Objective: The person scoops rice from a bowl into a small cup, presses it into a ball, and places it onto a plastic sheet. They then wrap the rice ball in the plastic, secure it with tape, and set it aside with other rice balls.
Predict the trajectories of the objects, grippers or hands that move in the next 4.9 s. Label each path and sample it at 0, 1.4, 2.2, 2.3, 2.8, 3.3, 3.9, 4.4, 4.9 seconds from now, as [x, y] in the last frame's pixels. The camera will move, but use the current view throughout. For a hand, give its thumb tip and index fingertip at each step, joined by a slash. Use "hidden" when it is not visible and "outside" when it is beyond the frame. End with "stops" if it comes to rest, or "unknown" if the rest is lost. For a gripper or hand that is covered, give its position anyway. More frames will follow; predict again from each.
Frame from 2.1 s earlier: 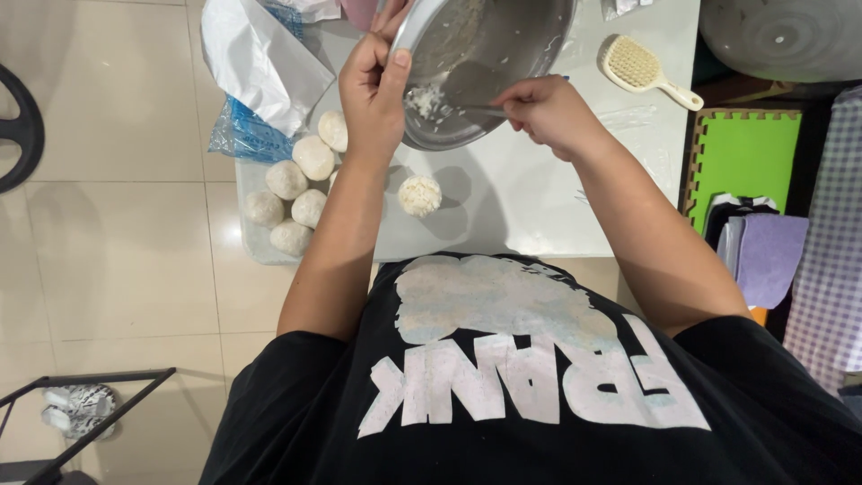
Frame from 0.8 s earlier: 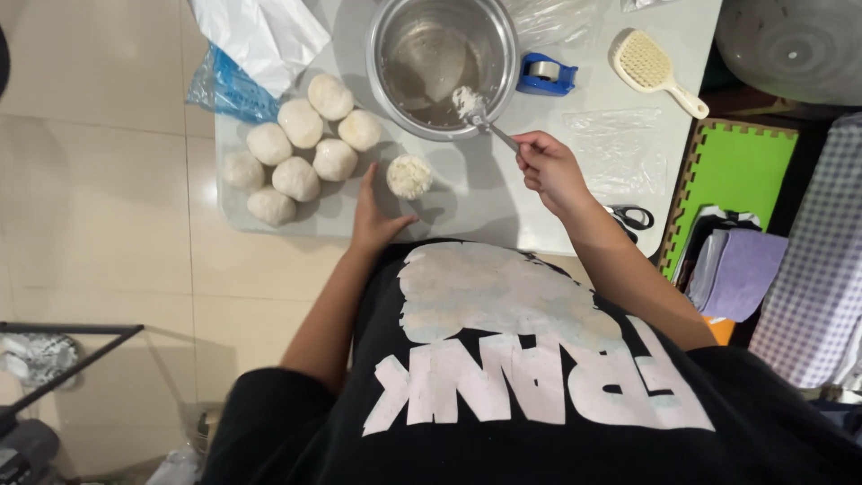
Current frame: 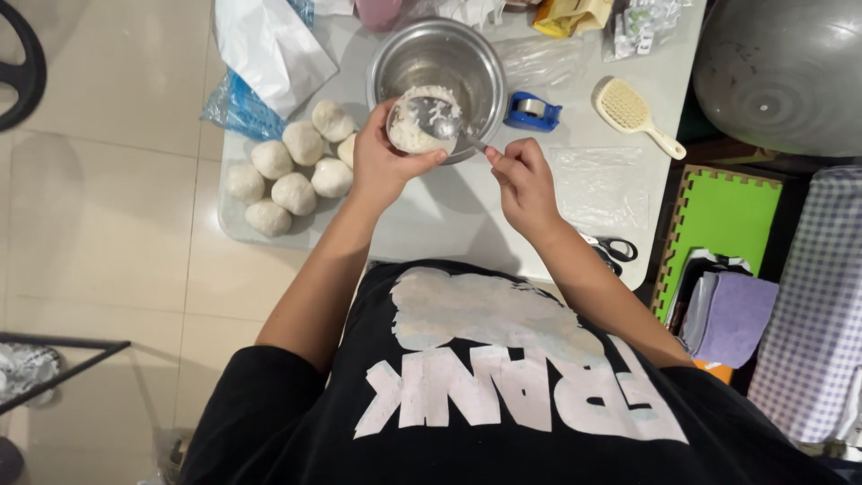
metal spoon: [465, 136] [537, 71] [512, 71] [511, 76] [526, 96] [476, 111] [455, 106] stops
small plastic cup of rice: [422, 123] [449, 58] [448, 50] [438, 43] [435, 63] [423, 172] [445, 182] [429, 178] [429, 178]
clear plastic sheet: [601, 186] [601, 186] [601, 186] [601, 186] [601, 186] [601, 186] [598, 174] [537, 168] [520, 194]
left hand: [443, 153]/[414, 101] [461, 107]/[433, 45] [474, 98]/[438, 45] [461, 86]/[417, 36] [454, 106]/[418, 52] [436, 201]/[411, 157] [444, 211]/[413, 166] [469, 236]/[466, 234] [484, 209]/[478, 176]
right hand: [491, 165]/[484, 155] [548, 132]/[537, 130] [543, 124]/[538, 130] [547, 127]/[542, 132] [546, 116]/[550, 114] [488, 136]/[497, 128] [566, 192]/[579, 174] [524, 217]/[512, 196] [529, 235]/[521, 219]

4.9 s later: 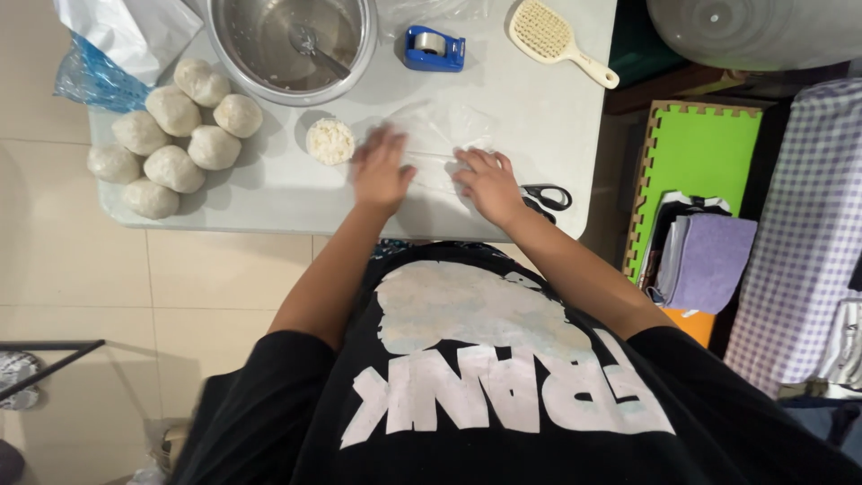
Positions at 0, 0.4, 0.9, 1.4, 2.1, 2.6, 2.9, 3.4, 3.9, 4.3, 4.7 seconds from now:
small plastic cup of rice: [330, 140] [330, 140] [330, 140] [330, 140] [330, 140] [330, 152] [327, 164] [495, 185] [457, 174] stops
clear plastic sheet: [438, 155] [419, 172] [423, 183] [423, 193] [420, 194] [452, 182] stops
black-handled scissors: [532, 197] [532, 197] [532, 197] [545, 181] [560, 146] stops
left hand: [413, 172]/[402, 136] [395, 225]/[392, 203] [391, 230]/[393, 164] [385, 246]/[380, 183] [366, 230]/[340, 184] [358, 169]/[303, 136] [358, 190]/[307, 145] [455, 215]/[443, 154] [425, 229]/[407, 149] stops
right hand: [465, 197]/[454, 179] [475, 216]/[454, 174] [468, 233]/[440, 167] [498, 176]/[509, 139] [480, 235]/[463, 161] [408, 236]/[385, 171] [397, 191]/[386, 149] [530, 175]/[497, 165] [442, 198]/[474, 159] stops

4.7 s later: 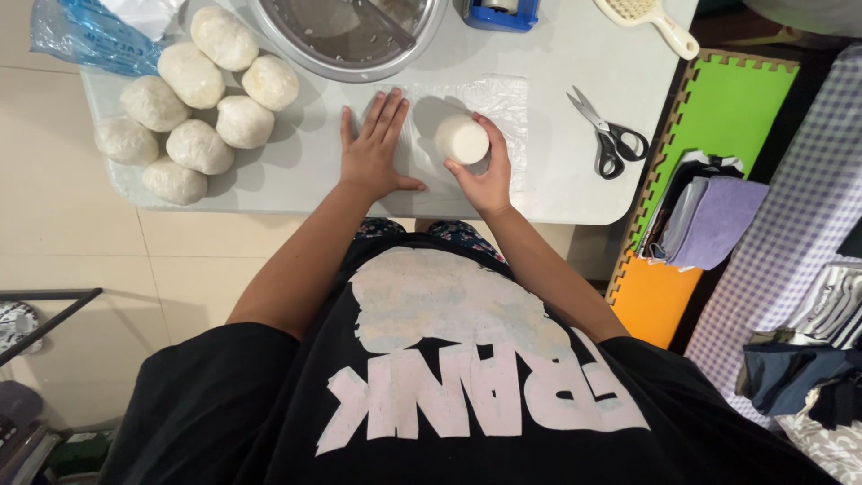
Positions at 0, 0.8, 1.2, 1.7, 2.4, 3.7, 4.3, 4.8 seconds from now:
small plastic cup of rice: [465, 140] [463, 148] [466, 146] [467, 145] [466, 138] [474, 144] [425, 160] [461, 144]
right hand: [446, 163]/[480, 118] [445, 167]/[479, 124] [450, 164]/[485, 123] [450, 164]/[486, 121] [449, 157]/[486, 114] [454, 163]/[493, 121] [420, 186]/[427, 140] [447, 165]/[476, 121]

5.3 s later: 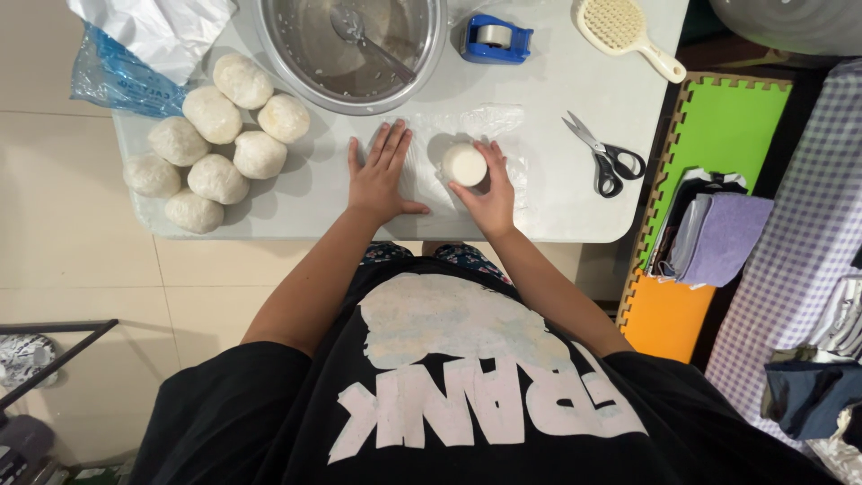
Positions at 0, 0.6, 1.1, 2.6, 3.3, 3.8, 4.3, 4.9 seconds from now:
small plastic cup of rice: [466, 166] [459, 168] [455, 167] [451, 167] [452, 177] stops
clear plastic sheet: [458, 164] [458, 164] [458, 164] [458, 164] [458, 164] [458, 164] [442, 160] [440, 162]
left hand: [425, 218]/[406, 133] [417, 219]/[395, 132] [422, 197]/[405, 140] [448, 181]/[455, 119] [455, 204]/[463, 150] stops
right hand: [451, 185]/[476, 145] [443, 194]/[472, 149] [534, 171]/[552, 142] [480, 197]/[510, 150] [487, 219]/[492, 134] [488, 219]/[492, 132] [488, 185]/[496, 142] [520, 179]/[526, 148]

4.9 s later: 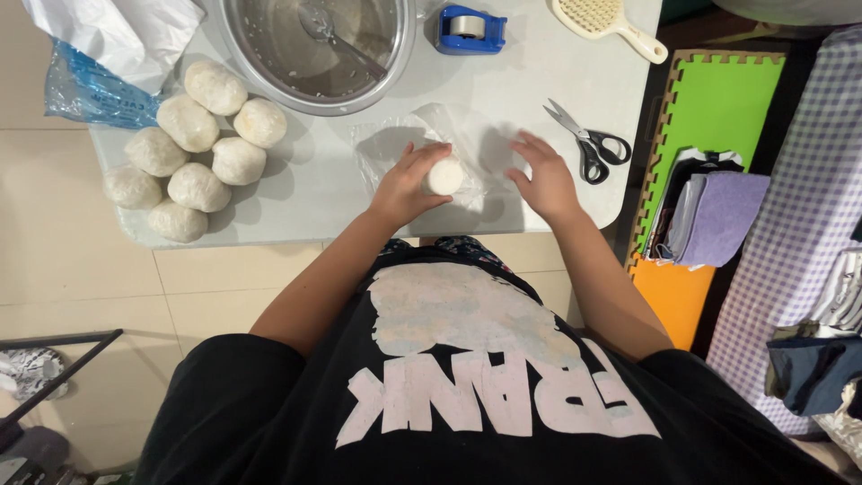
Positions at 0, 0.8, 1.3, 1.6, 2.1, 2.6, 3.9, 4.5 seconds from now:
left hand: [448, 202]/[449, 152] [446, 202]/[445, 149] [447, 199]/[445, 143] [450, 195]/[450, 145] [450, 189]/[442, 140] stops
right hand: [507, 175]/[511, 144] [509, 149]/[507, 140] [488, 160]/[492, 134] [459, 169]/[452, 189] [447, 164]/[448, 191] [463, 175]/[485, 146] [455, 185]/[499, 128] [463, 184]/[513, 119]

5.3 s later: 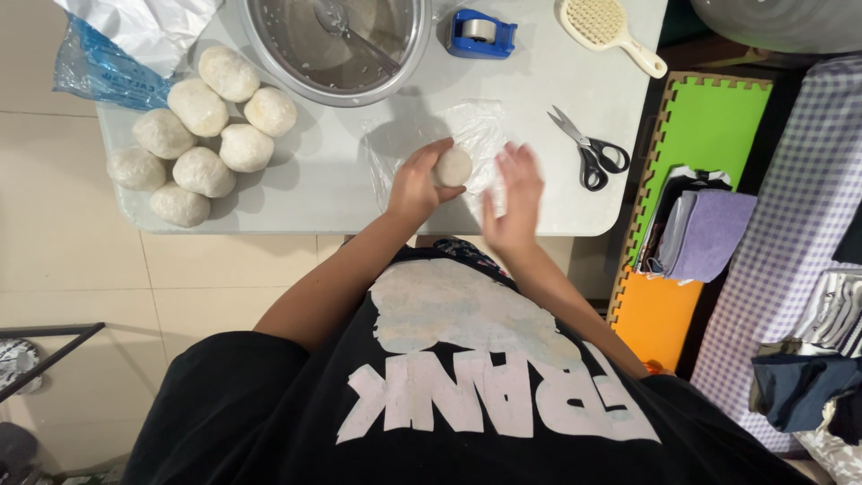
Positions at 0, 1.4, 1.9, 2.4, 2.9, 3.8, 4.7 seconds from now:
small plastic cup of rice: [451, 167] [448, 171] [445, 170] [442, 169] [441, 173] [446, 181] [383, 149]
left hand: [462, 188]/[449, 142] [458, 191]/[447, 147] [442, 174]/[447, 148] [456, 190]/[438, 145] [452, 196]/[438, 147] [453, 200]/[448, 156] [343, 144]/[389, 137]
right hand: [487, 187]/[501, 153] [505, 191]/[533, 151] [440, 219]/[439, 174] [501, 195]/[504, 161] [478, 187]/[491, 151] [460, 215]/[446, 181] [374, 33]/[383, 22]

